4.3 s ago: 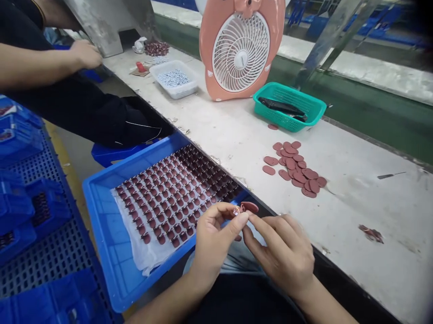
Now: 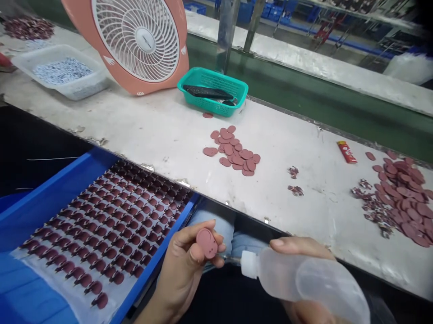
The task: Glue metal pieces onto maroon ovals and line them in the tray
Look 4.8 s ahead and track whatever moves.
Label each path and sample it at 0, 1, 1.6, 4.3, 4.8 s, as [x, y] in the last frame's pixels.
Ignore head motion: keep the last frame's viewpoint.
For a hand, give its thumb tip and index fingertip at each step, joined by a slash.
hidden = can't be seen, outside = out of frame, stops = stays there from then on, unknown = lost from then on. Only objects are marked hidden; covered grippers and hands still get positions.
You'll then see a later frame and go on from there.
maroon oval: [206, 243] [209, 244] [209, 244] hidden [241, 250]
translucent glue bottle: hidden [300, 275] [304, 274] [275, 174] [275, 174]
small metal piece: hidden hidden hidden [332, 78] [277, 238]

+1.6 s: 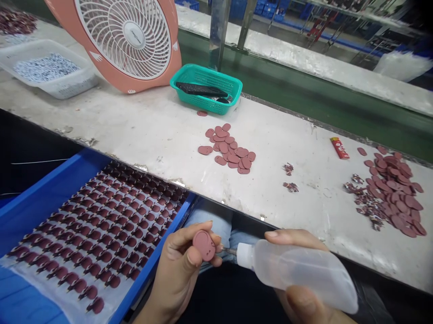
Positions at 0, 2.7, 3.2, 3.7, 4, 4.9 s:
maroon oval: [204, 245] hidden [239, 250] [233, 251] [230, 247] [230, 244]
translucent glue bottle: [298, 271] [269, 172] stops
small metal piece: hidden [325, 74] [272, 236] [248, 244] [244, 244] [239, 244]
right hand: [292, 298]/[274, 237] [325, 76]/[320, 81] [277, 252]/[272, 226] [252, 252]/[245, 239] [252, 252]/[245, 246] [248, 251]/[240, 248]

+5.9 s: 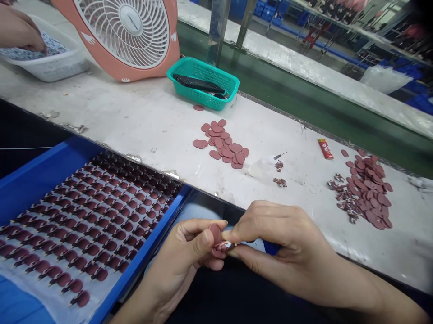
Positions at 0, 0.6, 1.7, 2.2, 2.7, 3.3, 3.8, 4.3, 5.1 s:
maroon oval: [216, 238] [217, 240] [217, 234] [181, 201] [153, 204] [94, 295] [104, 292] hidden hidden
maroon oval: [200, 144] [200, 144] [200, 144] [200, 144] [200, 144] [200, 144] [200, 144] [200, 144] [218, 165]
translucent glue bottle: [260, 168] [260, 168] [260, 168] [260, 168] [260, 168] [260, 168] [260, 168] [260, 168] [249, 182]
small metal piece: [225, 246] [228, 249] [227, 242] [176, 210] [149, 215] [81, 304] [91, 300] hidden hidden
left hand: [217, 230]/[224, 228] [220, 232]/[225, 228] [210, 226]/[225, 218] [186, 217]/[179, 215] [156, 213]/[154, 213] [91, 296]/[99, 288] [104, 286]/[110, 284] unknown
right hand: [233, 250]/[223, 247] [235, 253]/[222, 244] [231, 247]/[224, 244] [189, 214]/[182, 209] [161, 219]/[155, 215] [201, 235]/[193, 236] [213, 226]/[206, 225] [265, 172]/[281, 154] [232, 187]/[238, 182]

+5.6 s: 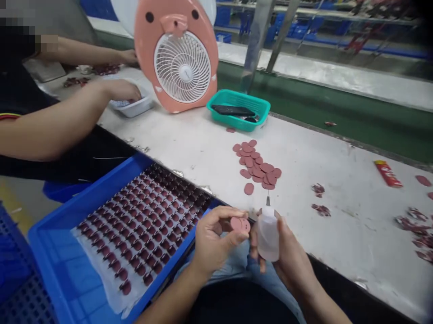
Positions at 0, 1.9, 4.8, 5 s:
maroon oval: [239, 225] [236, 247] [245, 235] [256, 244]
translucent glue bottle: [268, 234] hidden [306, 149] [306, 149]
small metal piece: [321, 210] [321, 210] [317, 207] [298, 232]
left hand: [249, 235]/[242, 217] [237, 250]/[240, 232] [258, 236]/[250, 222] [266, 238]/[260, 232]

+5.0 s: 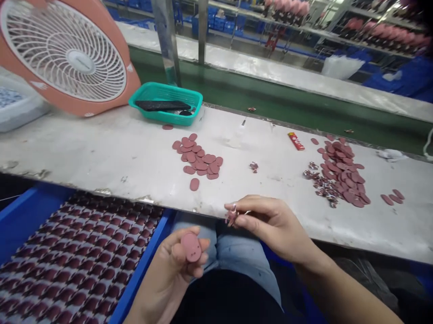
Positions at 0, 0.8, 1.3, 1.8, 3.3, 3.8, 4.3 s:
maroon oval: [191, 247] [191, 252] [187, 254] [185, 254] hidden [171, 266] [168, 267]
small metal piece: [231, 216] [197, 250] [193, 252] [191, 253] outside [178, 277] [172, 273]
left hand: [186, 242]/[195, 231] [185, 243]/[200, 243] stops
right hand: [234, 219]/[226, 211] [201, 263]/[197, 256] [196, 263]/[193, 259] [194, 262]/[193, 260] outside [189, 307]/[172, 268] [178, 283]/[167, 274]

